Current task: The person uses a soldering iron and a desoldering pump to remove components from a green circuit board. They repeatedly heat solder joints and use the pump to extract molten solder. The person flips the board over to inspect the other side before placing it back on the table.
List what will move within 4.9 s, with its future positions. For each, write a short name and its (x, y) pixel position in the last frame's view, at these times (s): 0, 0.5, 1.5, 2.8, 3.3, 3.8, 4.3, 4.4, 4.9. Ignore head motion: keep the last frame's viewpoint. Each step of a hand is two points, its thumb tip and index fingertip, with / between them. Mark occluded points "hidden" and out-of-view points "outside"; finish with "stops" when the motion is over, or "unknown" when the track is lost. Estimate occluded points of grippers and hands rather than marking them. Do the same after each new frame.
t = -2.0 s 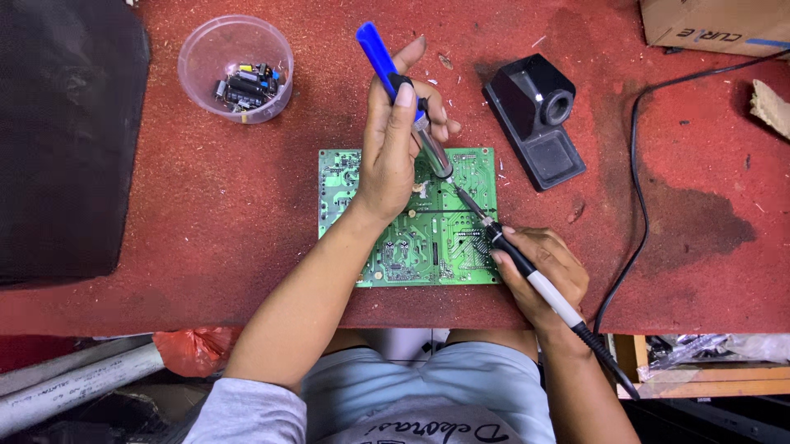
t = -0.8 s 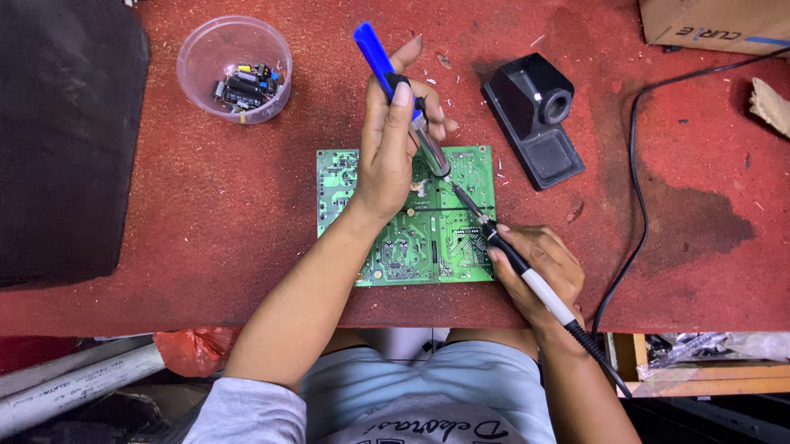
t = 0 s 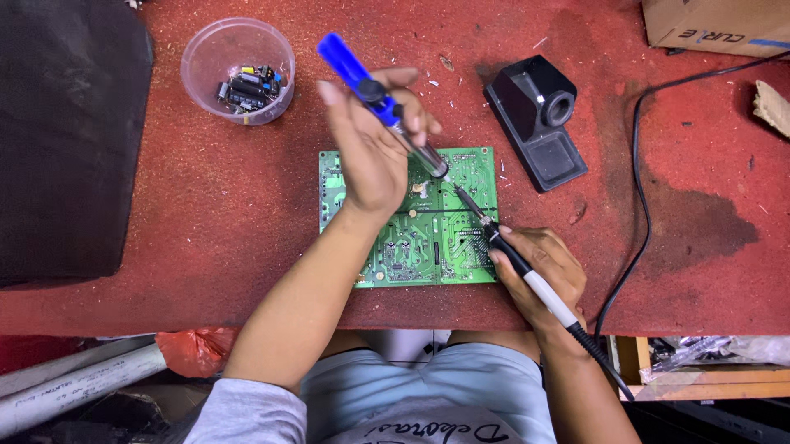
black and white soldering iron: (528, 273) (528, 273) (529, 269) (545, 270) (527, 266) (527, 276) stops
blue and silver desoldering pump: (385, 111) (377, 113) (382, 108) (421, 116) (405, 108) (392, 97) (412, 110) (413, 112) (420, 114)
left hand: (320, 93)/(414, 82) (297, 94)/(391, 99) (370, 82)/(406, 59) (437, 114)/(447, 76) (422, 108)/(428, 66) (400, 91)/(411, 46) (426, 115)/(436, 65) (429, 114)/(435, 66) (435, 118)/(444, 69)
right hand: (492, 251)/(504, 234) (493, 251)/(503, 232) (492, 248)/(504, 227) (513, 245)/(523, 227) (491, 247)/(505, 228) (491, 257)/(505, 233) (486, 254)/(499, 235) stops

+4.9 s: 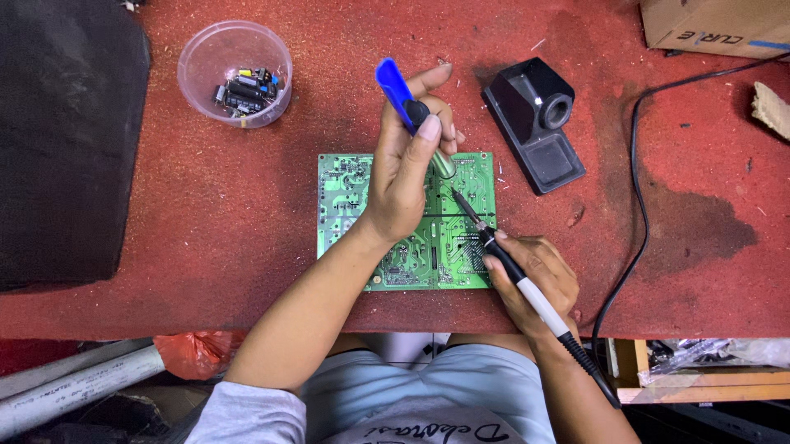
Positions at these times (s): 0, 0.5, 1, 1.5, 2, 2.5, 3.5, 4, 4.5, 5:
black and white soldering iron: (521, 280) (525, 280) (537, 272) (558, 273) (555, 274) (528, 266) (520, 271) (524, 271) (521, 269) (589, 197)
blue and silver desoldering pump: (417, 120) (422, 121) (422, 122) (445, 129) (457, 131) (381, 106) (373, 117) (350, 114) (349, 106) (357, 101)
left hand: (432, 124)/(441, 74) (437, 125)/(447, 78) (436, 124)/(448, 81) (476, 136)/(466, 79) (482, 132)/(473, 75) (402, 90)/(373, 37) (338, 83)/(401, 53) (319, 68)/(341, 18) (311, 68)/(325, 22) (339, 70)/(344, 27)
right hand: (487, 258)/(498, 241) (489, 256)/(502, 238) (502, 249)/(510, 231) (528, 245)/(540, 231) (523, 244)/(532, 234) (493, 248)/(505, 225) (487, 250)/(499, 232) (491, 251)/(502, 232) (487, 250)/(500, 232) (570, 173)/(555, 181)

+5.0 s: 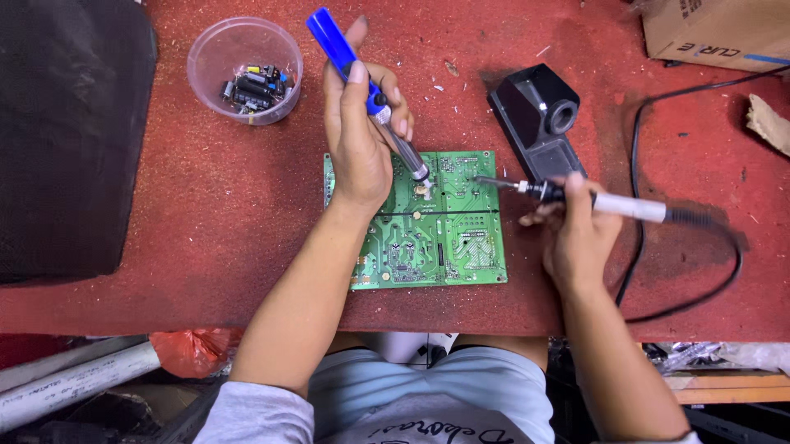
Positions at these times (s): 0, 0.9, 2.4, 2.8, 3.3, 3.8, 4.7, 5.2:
black and white soldering iron: (594, 201) (575, 173) (574, 173) (574, 174) (576, 175) (581, 176) (589, 182) (580, 185)
blue and silver desoldering pump: (373, 100) (374, 100) (380, 102) (394, 102) (408, 105) (418, 107) (455, 124) (383, 97)
left hand: (358, 69)/(362, 26) (363, 69)/(364, 29) (372, 73)/(370, 31) (400, 86)/(392, 42) (417, 98)/(411, 47) (430, 102)/(421, 50) (460, 119)/(447, 80) (401, 84)/(392, 35)
right hand: (576, 177)/(560, 185) (553, 154)/(536, 172) (552, 154)/(538, 172) (553, 154)/(537, 173) (554, 157)/(538, 174) (559, 157)/(542, 174) (569, 162)/(552, 174) (556, 165)/(541, 177)

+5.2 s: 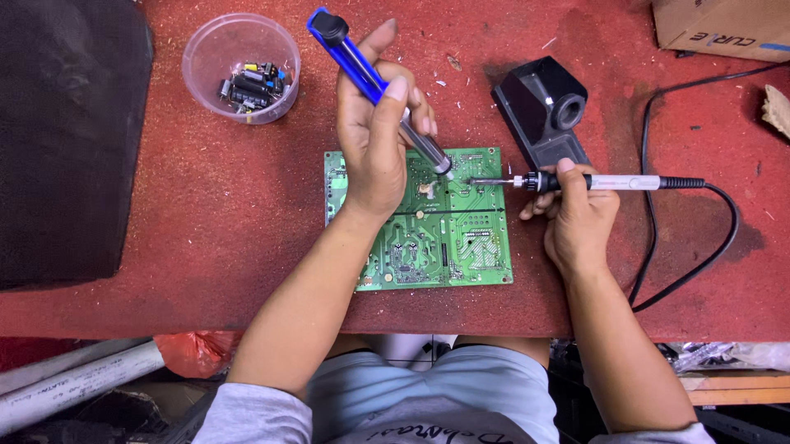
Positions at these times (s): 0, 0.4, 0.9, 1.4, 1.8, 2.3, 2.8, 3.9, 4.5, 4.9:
green circuit board: (416, 218) (416, 218) (416, 218) (416, 218) (416, 218) (416, 218) (416, 218) (416, 218) (414, 210) (401, 225)
black and white soldering iron: (588, 183) (590, 185) (542, 265) (527, 278) (529, 281) (522, 281) (519, 280) (532, 277) (571, 254) (615, 222)
blue and silver desoldering pump: (381, 95) (376, 90) (403, 128) (382, 151) (379, 148) (375, 149) (375, 149) (376, 149) (395, 272) (359, 290)
left hand: (400, 81)/(390, 30) (399, 80)/(386, 31) (434, 126)/(436, 108) (415, 155)/(412, 150) (414, 153)/(409, 146) (409, 151)/(404, 147) (408, 153)/(403, 149) (412, 154)/(409, 146) (436, 280)/(439, 260) (406, 278)/(420, 254)
right hand: (563, 162)/(547, 175) (565, 166)/(550, 176) (509, 242)/(516, 225) (498, 254)/(503, 234) (499, 254)/(506, 236) (494, 253)/(500, 237) (493, 253)/(499, 237) (499, 256)/(512, 234) (534, 223)/(561, 209) (592, 200)/(603, 187)

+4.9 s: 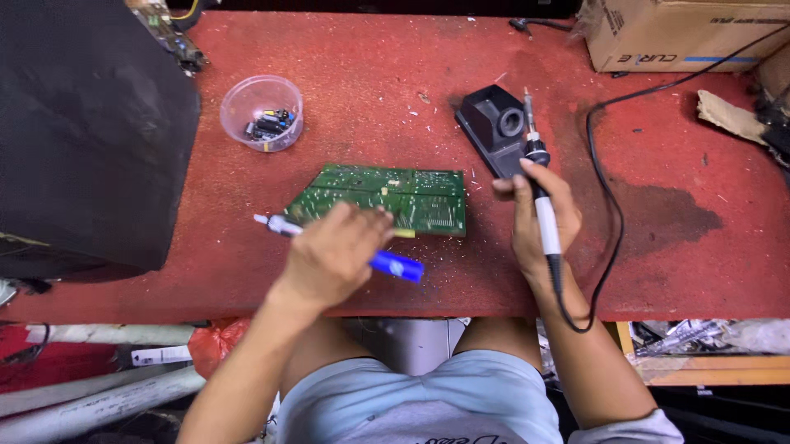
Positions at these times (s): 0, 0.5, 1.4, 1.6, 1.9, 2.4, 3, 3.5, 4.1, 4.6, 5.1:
green circuit board: (377, 203) (379, 155) (354, 139) (348, 134) (344, 135) (346, 140) (350, 138) (355, 135) (353, 132) (342, 132) (334, 139)
black and white soldering iron: (541, 191) (507, 167) (457, 137) (460, 137) (455, 137) (451, 141) (455, 137) (462, 135) (464, 135) (455, 137) (448, 134)
blue and silver desoldering pump: (342, 245) (321, 155) (245, 134) (237, 127) (231, 126) (235, 135) (240, 130) (250, 125) (245, 120) (227, 127) (211, 135)
left hand: (376, 235)/(388, 220) (356, 149)/(365, 144) (289, 123)/(289, 127) (280, 117)/(280, 124) (278, 119)/(276, 125) (280, 124)/(276, 132) (283, 119)/(281, 129) (292, 119)/(290, 123) (289, 114)/(288, 119) (276, 119)/(274, 125) (260, 123)/(258, 128)
right hand: (521, 177)/(526, 165) (443, 190)/(503, 138) (402, 163)/(453, 102) (404, 165)/(447, 107) (401, 160)/(443, 103) (389, 163)/(444, 106) (392, 164)/(455, 102) (401, 162)/(457, 107) (396, 154)/(458, 101) (392, 160)/(449, 106) (385, 165)/(432, 106)

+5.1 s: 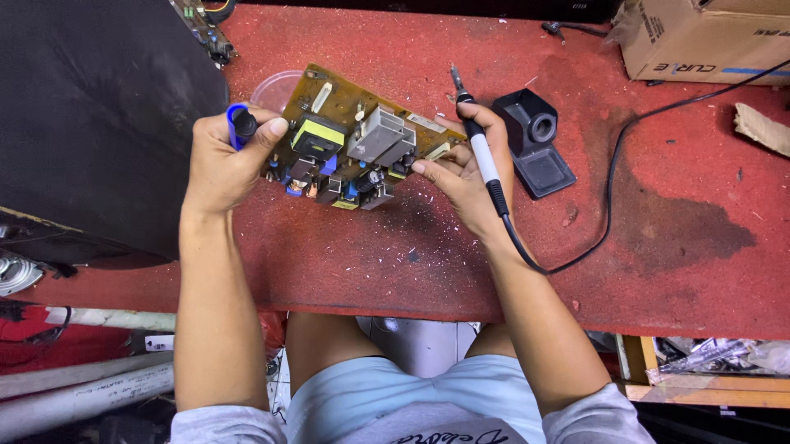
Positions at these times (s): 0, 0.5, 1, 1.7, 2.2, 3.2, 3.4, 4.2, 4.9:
green circuit board: (359, 138) (365, 140) (373, 141) (380, 165) (379, 168) (391, 157) (386, 159) (373, 225) (368, 239)
black and white soldering iron: (478, 137) (479, 139) (487, 140) (482, 155) (489, 155) (493, 155) (492, 158) (475, 258) (464, 276)
blue and silver desoldering pump: (239, 131) (247, 139) (265, 147) (271, 170) (273, 170) (366, 173) (362, 174) (351, 283) (378, 334)
left hand: (288, 120)/(286, 125) (291, 126)/(290, 133) (307, 126)/(306, 127) (313, 137)/(297, 107) (322, 148)/(310, 129) (447, 172)/(311, 98) (435, 156)/(319, 96) (400, 243)/(306, 231) (333, 266)/(397, 254)
right hand: (412, 166)/(462, 108) (408, 172)/(467, 112) (419, 164)/(483, 113) (416, 172)/(478, 122) (418, 176)/(482, 121) (458, 161)/(481, 127) (460, 163)/(481, 129) (439, 257)/(444, 248) (434, 266)/(433, 263)

